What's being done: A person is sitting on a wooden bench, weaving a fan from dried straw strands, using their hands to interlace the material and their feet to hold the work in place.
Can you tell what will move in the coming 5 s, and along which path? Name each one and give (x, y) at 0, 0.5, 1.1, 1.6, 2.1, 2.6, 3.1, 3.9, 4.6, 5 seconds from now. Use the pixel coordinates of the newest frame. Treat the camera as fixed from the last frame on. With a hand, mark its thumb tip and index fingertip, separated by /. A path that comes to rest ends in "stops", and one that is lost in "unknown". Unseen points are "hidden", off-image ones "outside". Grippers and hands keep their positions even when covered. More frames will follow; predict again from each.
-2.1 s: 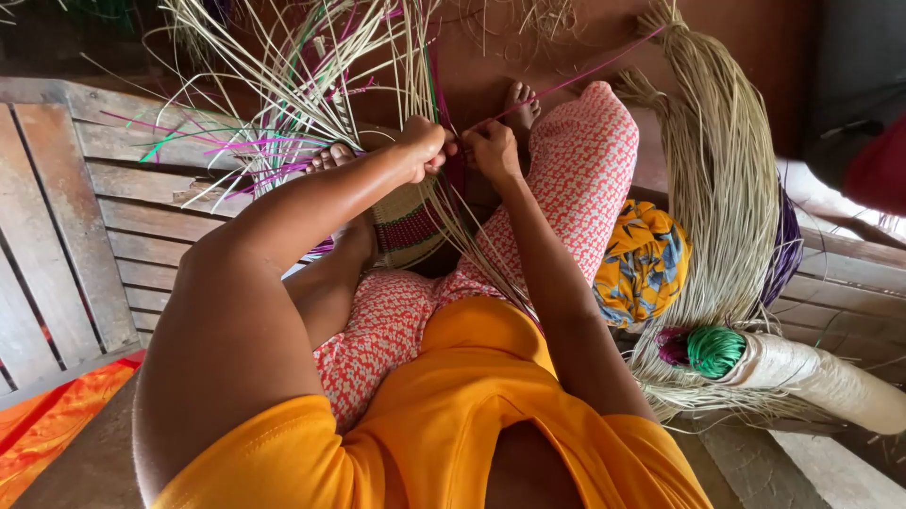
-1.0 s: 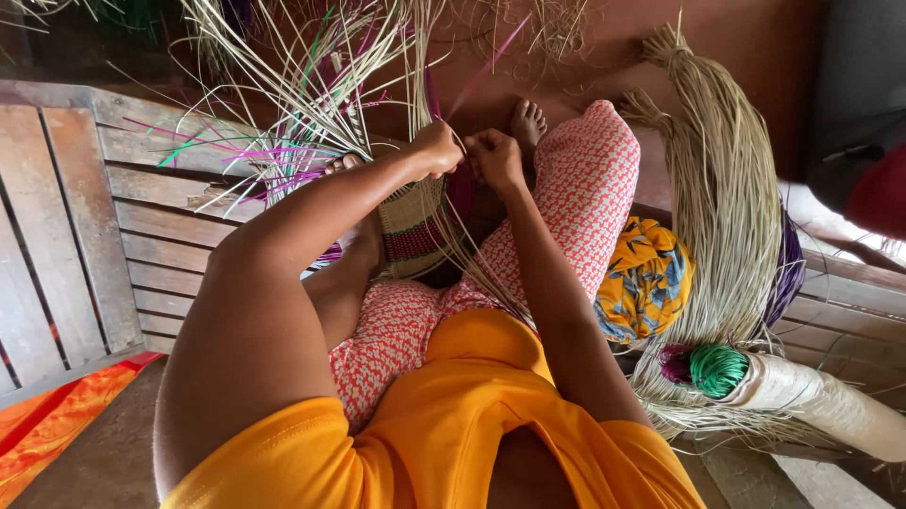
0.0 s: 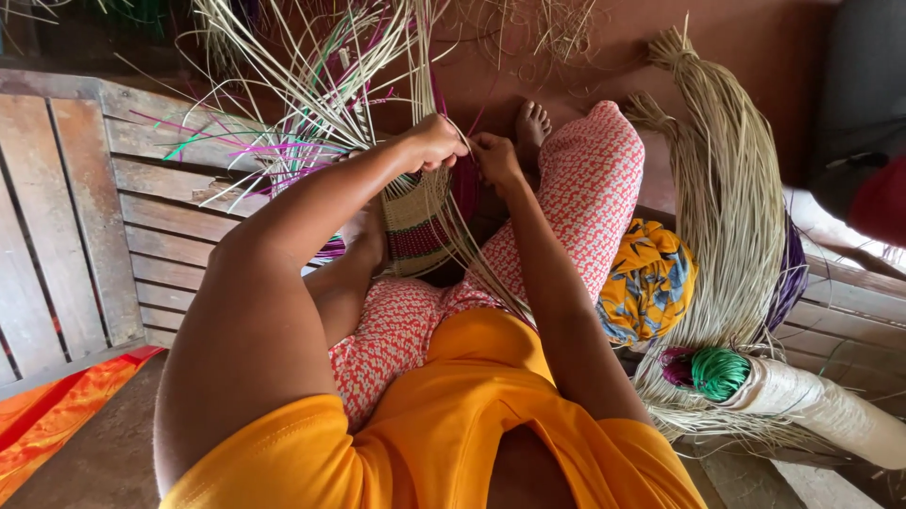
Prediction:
magenta straw strand: (469, 133) (545, 73) (515, 90) (494, 102) (423, 145) (461, 145) (442, 148) (440, 144) (425, 144) (366, 145)
left hand: (465, 150)/(462, 153) (486, 127)/(478, 140) (496, 134)/(484, 146) (457, 134)/(459, 133) (368, 142)/(363, 143) (445, 147)/(435, 149) (416, 161)/(415, 163) (408, 131)/(408, 130) (393, 184)/(389, 185) (408, 160)/(403, 168)
right hand: (464, 140)/(464, 147) (480, 126)/(475, 134) (475, 146)/(473, 146) (463, 130)/(464, 135) (464, 134)/(468, 132) (472, 143)/(475, 144) (465, 152)/(476, 123) (467, 149)/(468, 133) (465, 145)/(462, 129) (430, 142)/(434, 131)

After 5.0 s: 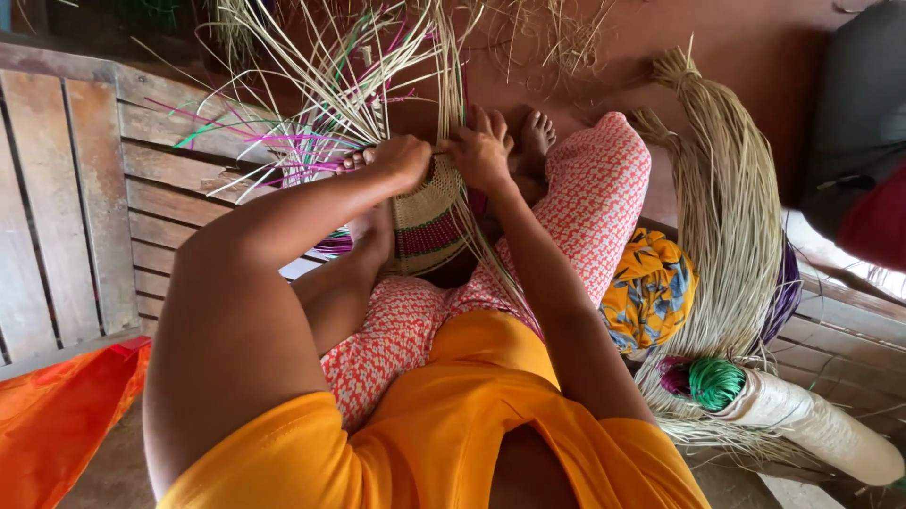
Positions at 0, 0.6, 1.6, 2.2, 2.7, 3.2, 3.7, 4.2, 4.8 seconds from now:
magenta straw strand: (379, 147) (345, 139) (444, 157) (437, 154) (431, 152) (461, 118) (491, 84) hidden hidden
left hand: (420, 164)/(415, 171) (420, 158)/(408, 176) (449, 150)/(434, 118) (471, 119)/(458, 123) (418, 1)/(404, 15) (437, 107)/(410, 127) (438, 148)/(435, 148) (439, 138)/(433, 136) (427, 117)/(436, 124)
right hand: (445, 147)/(448, 136) (429, 139)/(444, 138) (492, 114)/(499, 114) (471, 167)/(484, 129) (459, 167)/(465, 132) (540, 39)/(516, 53) (439, 163)/(468, 142) (436, 149)/(459, 146) (433, 154)/(454, 166)

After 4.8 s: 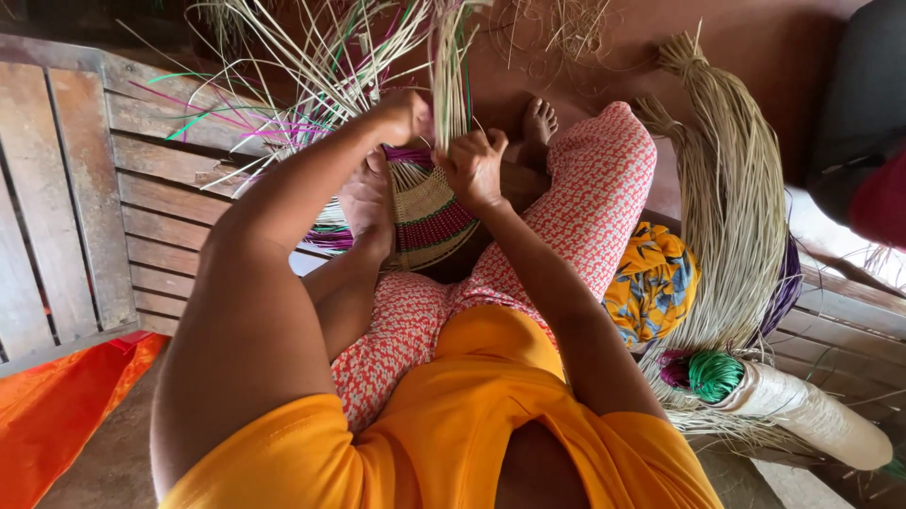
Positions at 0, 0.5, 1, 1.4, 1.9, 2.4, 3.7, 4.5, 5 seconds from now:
magenta straw strand: hidden hidden hidden hidden outside hidden outside (430, 3) (398, 9)
left hand: (424, 111)/(434, 119) (435, 136)/(423, 137) (437, 131)/(437, 142) (437, 138)/(435, 144) (456, 131)/(461, 139) (463, 135)/(467, 139) (449, 129)/(452, 137) (446, 126)/(447, 124) (450, 119)/(450, 117)
right hand: (430, 151)/(453, 163) (433, 137)/(458, 138) (438, 140)/(461, 142) (438, 130)/(455, 123) (446, 133)/(466, 130) (451, 138)/(465, 129) (458, 129)/(470, 122) (457, 137)/(472, 131) (460, 133)/(474, 131)

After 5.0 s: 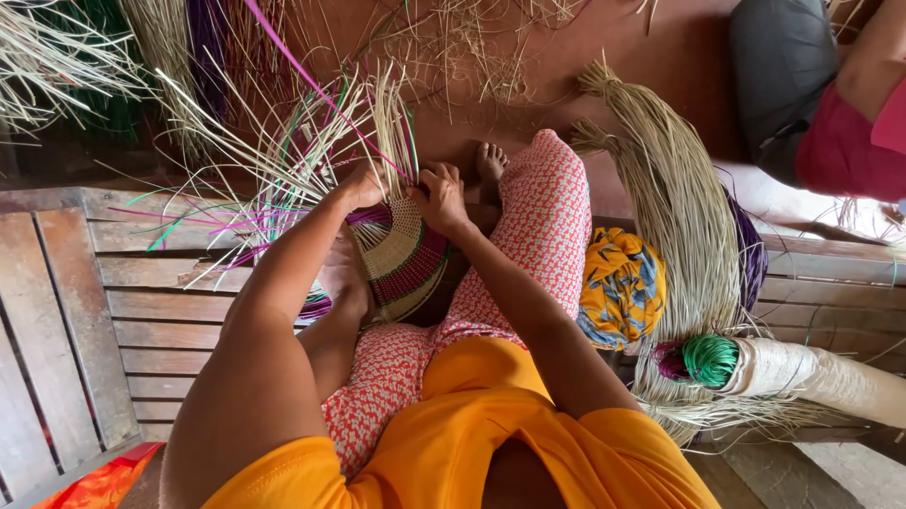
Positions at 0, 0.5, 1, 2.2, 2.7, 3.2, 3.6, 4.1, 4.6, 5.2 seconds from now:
magenta straw strand: (328, 102) hidden hidden (412, 138) (399, 106) (411, 127) (411, 132) (417, 123) (383, 104) (409, 110)
left hand: (399, 181)/(398, 179) (406, 200)/(415, 192) (403, 194)/(404, 190) (420, 193)/(420, 183) (414, 184)/(411, 183) (427, 189)/(415, 189) (413, 184)/(411, 185) (425, 184)/(413, 195) (418, 186)/(411, 191) (417, 188)/(408, 194)
right hand: (405, 191)/(418, 186) (409, 186)/(422, 182) (406, 202)/(416, 188) (413, 203)/(426, 186) (405, 182)/(416, 170) (407, 168)/(418, 158) (415, 187)/(425, 172) (414, 171)/(423, 159) (418, 190)/(426, 178) (421, 180)/(426, 174)

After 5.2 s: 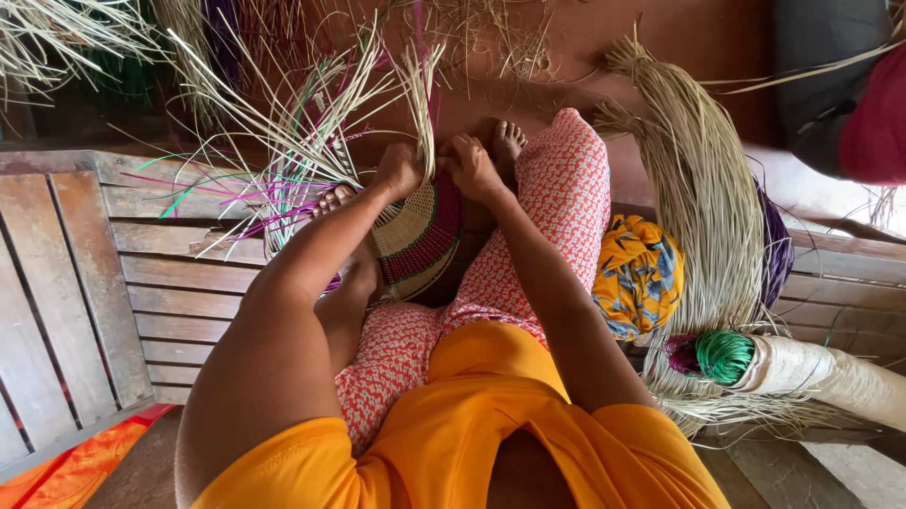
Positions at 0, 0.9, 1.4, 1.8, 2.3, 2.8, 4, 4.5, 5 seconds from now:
magenta straw strand: (428, 85) (450, 62) (443, 95) (437, 124) (431, 153) (423, 120) (465, 216) (494, 225) (480, 188)
left hand: (431, 168)/(423, 174) (434, 165)/(424, 176) (420, 129)/(415, 129) (411, 91)/(396, 89) (401, 84)/(389, 86) (410, 67)/(395, 32) (430, 163)/(412, 161) (431, 170)/(415, 170) (388, 73)/(362, 43)
right hand: (436, 159)/(442, 153) (435, 148)/(440, 142) (417, 191)/(439, 170) (427, 211)/(437, 210) (545, 344)/(533, 340) (626, 438)/(621, 438) (445, 171)/(442, 154) (430, 197)/(446, 172) (435, 197)/(451, 178)

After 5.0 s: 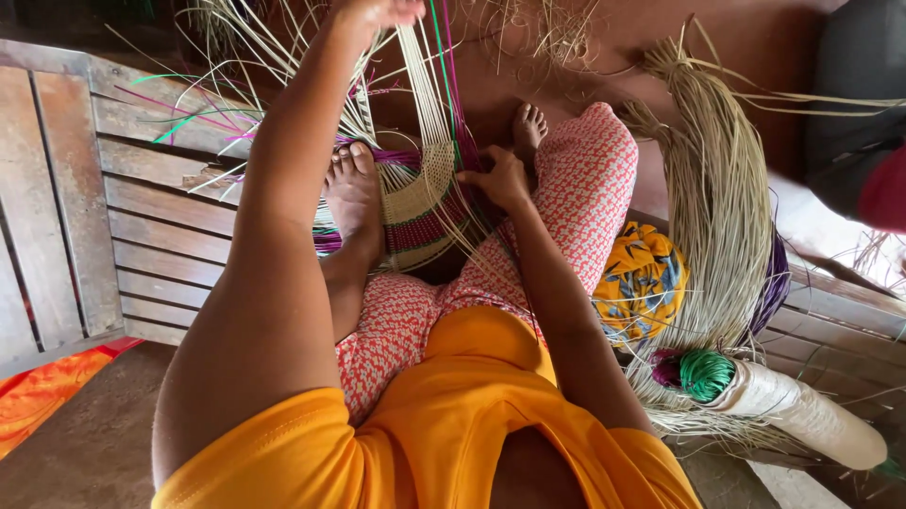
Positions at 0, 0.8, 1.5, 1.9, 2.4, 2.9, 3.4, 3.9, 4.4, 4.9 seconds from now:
magenta straw strand: (505, 176) (493, 95) (569, 80) (541, 88) (537, 80) (503, 66) (533, 60) (510, 82) (491, 101) (415, 150)
left hand: (434, 33)/outside (511, 62)/(493, 63) (459, 136)/(466, 138) (464, 141)/(464, 139) (518, 84)/(523, 102) (461, 136)/(455, 145) (463, 129)/(466, 140) (514, 118)/(510, 123) (454, 127)/(459, 125) (375, 169)/(371, 161)
right hand: (456, 176)/(475, 160) (469, 141)/(476, 128) (480, 134)/(481, 134) (463, 139)/(461, 138) (479, 127)/(482, 133) (469, 127)/(469, 133) (469, 122)/(472, 123) (465, 142)/(473, 145) (460, 128)/(459, 130) (457, 127)/(462, 124)

